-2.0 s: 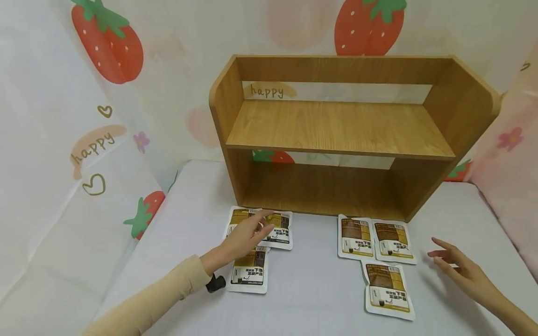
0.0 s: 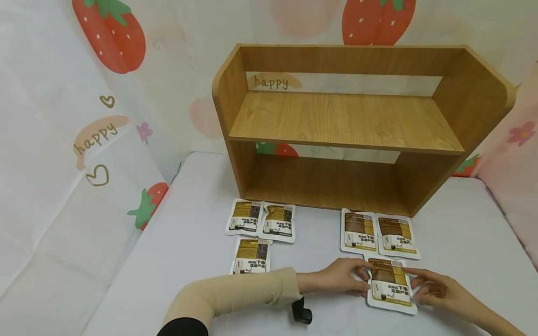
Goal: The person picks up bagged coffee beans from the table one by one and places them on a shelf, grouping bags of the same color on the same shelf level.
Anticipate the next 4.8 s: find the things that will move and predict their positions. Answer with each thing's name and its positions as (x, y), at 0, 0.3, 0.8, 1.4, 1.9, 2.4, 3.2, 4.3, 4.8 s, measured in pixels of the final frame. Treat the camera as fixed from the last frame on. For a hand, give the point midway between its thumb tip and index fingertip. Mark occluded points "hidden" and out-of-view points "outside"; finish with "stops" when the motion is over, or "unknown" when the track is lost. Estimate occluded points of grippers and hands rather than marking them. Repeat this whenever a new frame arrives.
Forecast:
white and brown coffee bag: (390, 283) (390, 283) (385, 286) (375, 274) (361, 260) (348, 248) (329, 228) (303, 199) (293, 183)
left hand: (361, 270) (363, 271) (359, 274) (350, 262) (337, 252) (325, 240) (308, 223) (281, 198) (272, 183)
right hand: (397, 274) (394, 276) (390, 278) (381, 268) (367, 255) (355, 244) (338, 226) (316, 201) (307, 189)

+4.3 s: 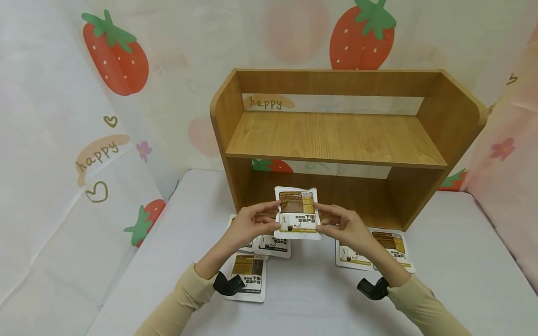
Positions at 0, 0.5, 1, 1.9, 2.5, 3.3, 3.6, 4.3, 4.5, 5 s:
white and brown coffee bag: (297, 212) (287, 195) (279, 177) (268, 148) (266, 135) (264, 132) stops
left hand: (276, 211) (266, 196) (259, 182) (251, 159) (250, 148) (247, 139) (246, 136) (248, 137) (250, 137) (259, 144)
right hand: (310, 214) (301, 201) (293, 186) (280, 156) (275, 145) (270, 142) (269, 142) (270, 142) (273, 142) (281, 145)

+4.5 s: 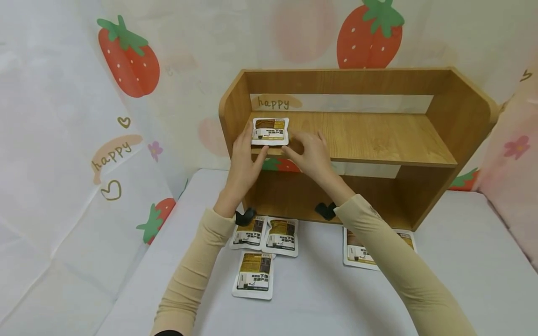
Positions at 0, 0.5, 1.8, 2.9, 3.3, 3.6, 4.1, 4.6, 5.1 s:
left hand: (257, 137) (267, 144) (291, 175) (315, 198) (323, 206) (329, 215) (333, 228) (341, 238) (340, 240)
right hand: (280, 142) (288, 144) (311, 168) (336, 195) (343, 206) (348, 213) (356, 226) (362, 234) (358, 240)

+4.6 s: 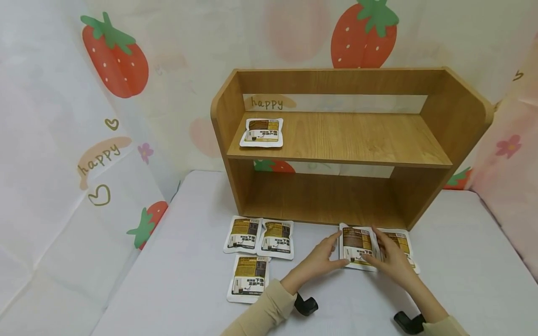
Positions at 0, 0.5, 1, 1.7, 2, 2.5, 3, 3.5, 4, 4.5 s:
white and brown coffee bag: (357, 246) (358, 245) (356, 246) (352, 245) (352, 244) (350, 242) (344, 239) (338, 231) (333, 223) (329, 215)
left hand: (337, 240) (336, 241) (334, 242) (333, 244) (332, 244) (330, 242) (325, 238) (318, 231) (313, 224) (309, 217)
right hand: (358, 235) (353, 241) (352, 242) (347, 245) (347, 244) (348, 242) (345, 238) (339, 233) (336, 227) (333, 220)

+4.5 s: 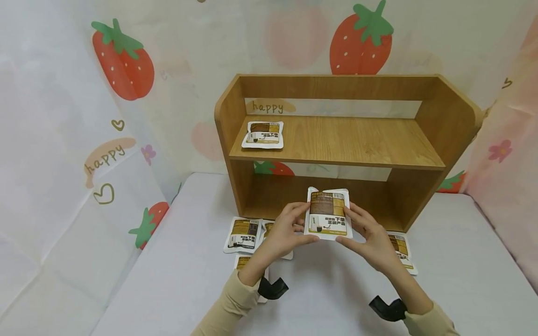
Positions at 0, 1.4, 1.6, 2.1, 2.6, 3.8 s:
white and brown coffee bag: (328, 213) (327, 172) (328, 166) (326, 152) (326, 142) (325, 137)
left hand: (309, 217) (307, 181) (307, 175) (307, 163) (307, 153) (310, 147)
right hand: (331, 219) (333, 183) (333, 177) (332, 164) (330, 154) (328, 148)

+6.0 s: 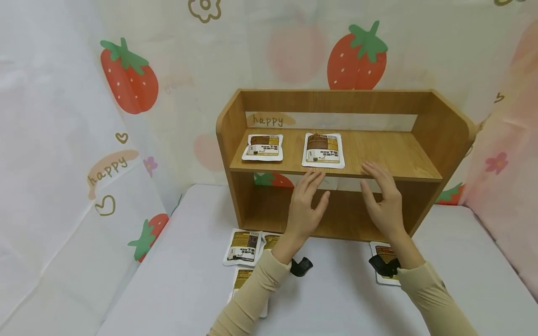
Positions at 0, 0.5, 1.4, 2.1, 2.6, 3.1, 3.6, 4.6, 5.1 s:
white and brown coffee bag: (388, 261) (388, 261) (388, 261) (388, 261) (393, 262) (392, 261) (392, 261) (386, 241) (385, 228)
left hand: (320, 182) (331, 201) (349, 232) (360, 249) (368, 258) (370, 261) (370, 263) (364, 245) (363, 233)
right hand: (352, 174) (370, 191) (386, 220) (390, 238) (398, 252) (393, 261) (392, 263) (388, 244) (388, 234)

